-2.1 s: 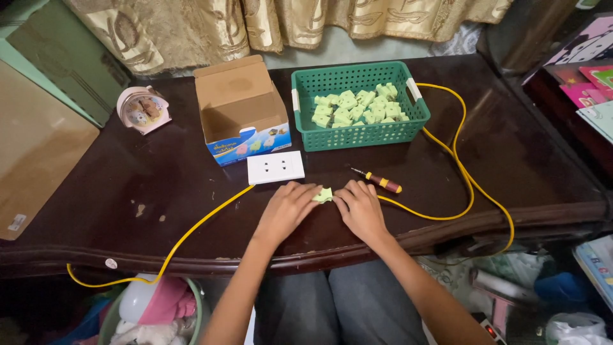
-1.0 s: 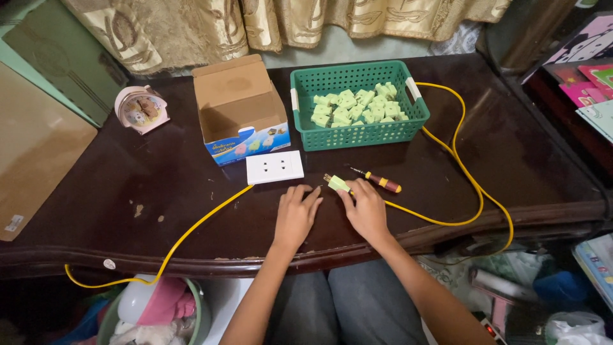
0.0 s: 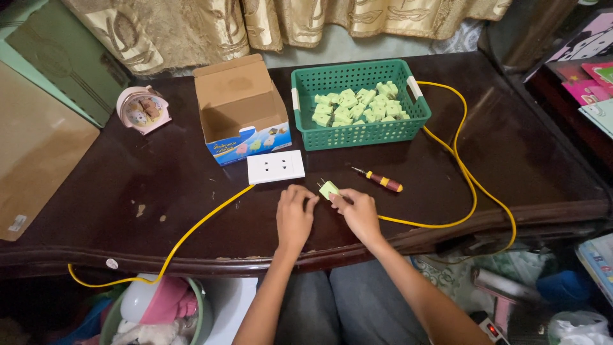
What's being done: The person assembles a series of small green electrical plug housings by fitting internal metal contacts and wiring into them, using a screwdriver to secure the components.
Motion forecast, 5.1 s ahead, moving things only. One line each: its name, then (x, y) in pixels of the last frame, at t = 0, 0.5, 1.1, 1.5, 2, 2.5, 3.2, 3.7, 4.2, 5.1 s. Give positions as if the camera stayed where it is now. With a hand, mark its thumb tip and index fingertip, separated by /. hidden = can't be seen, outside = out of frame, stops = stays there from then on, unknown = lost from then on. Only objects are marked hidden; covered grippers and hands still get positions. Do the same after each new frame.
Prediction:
light green plug on yellow cord: (329, 191) (317, 191) (320, 181) (310, 175) (298, 180) (301, 180) (313, 183) (310, 182) (310, 182) (316, 183)
maroon and yellow screwdriver: (382, 180) (382, 180) (382, 180) (382, 180) (382, 180) (382, 180) (382, 180) (366, 181) (338, 193) (345, 192)
left hand: (317, 198)/(313, 202) (321, 194)/(310, 192) (326, 204)/(322, 184) (308, 190)/(306, 175) (302, 185)/(298, 181) (302, 185)/(302, 180) (311, 186)/(314, 182) (309, 186)/(312, 182) (310, 185)/(312, 181) (318, 192)/(316, 187)
right hand: (331, 197)/(332, 195) (324, 198)/(318, 195) (327, 187)/(322, 183) (316, 198)/(314, 172) (327, 190)/(327, 184) (320, 181)/(320, 180) (320, 179)/(322, 171) (360, 181)/(356, 176) (329, 197)/(334, 188) (334, 196)/(343, 192)

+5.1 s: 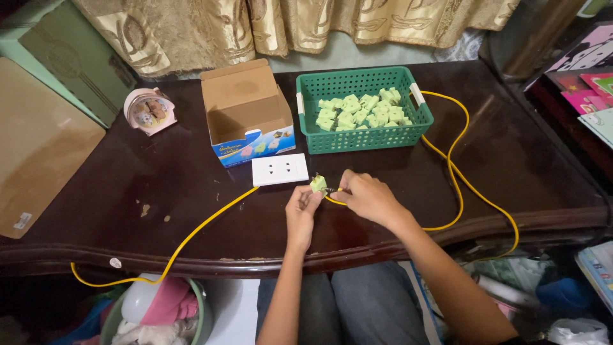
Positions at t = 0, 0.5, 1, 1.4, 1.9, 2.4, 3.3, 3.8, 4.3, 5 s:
light green plug on yellow cord: (318, 184) (317, 184) (318, 185) (317, 187) (315, 197) (319, 200) (327, 197) stops
maroon and yellow screwdriver: (347, 192) (345, 191) (346, 193) (344, 193) (344, 203) (348, 212) (350, 214) (352, 216) (351, 228) (352, 223)
left hand: (319, 193)/(318, 188) (319, 193)/(318, 188) (320, 192)/(319, 188) (320, 196)/(319, 191) (317, 205)/(316, 200) (320, 207)/(320, 201) (326, 205)/(326, 199) (325, 205)/(324, 191) stops
right hand: (336, 197)/(345, 193) (334, 185)/(338, 191) (335, 193)/(342, 197) (321, 197)/(340, 193) (334, 200)/(341, 213) (335, 211)/(342, 216) (343, 201)/(342, 222) (338, 211)/(345, 219) (328, 207)/(330, 226) (338, 198)/(337, 217)

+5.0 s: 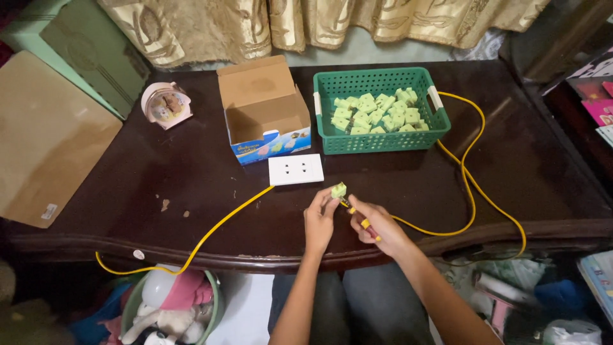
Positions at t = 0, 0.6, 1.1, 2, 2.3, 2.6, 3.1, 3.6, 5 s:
light green plug on yellow cord: (339, 192) (336, 191) (334, 192) (337, 197) (335, 197) (335, 199) (328, 197) (320, 201) (300, 164)
maroon and yellow screwdriver: (364, 222) (359, 222) (359, 218) (359, 231) (355, 227) (354, 229) (369, 229) (399, 181) (384, 181)
left hand: (337, 199)/(338, 187) (335, 199)/(335, 187) (333, 200)/(334, 188) (333, 205)/(336, 193) (333, 206)/(335, 193) (331, 207)/(334, 194) (326, 204)/(325, 193) (322, 204)/(317, 191) (307, 189)/(267, 167)
right hand: (349, 195)/(348, 213) (351, 198)/(347, 217) (345, 212)/(352, 215) (348, 205)/(336, 221) (346, 216)/(346, 229) (347, 211)/(339, 227) (356, 208)/(351, 217) (383, 182)/(387, 173) (293, 171)/(300, 166)

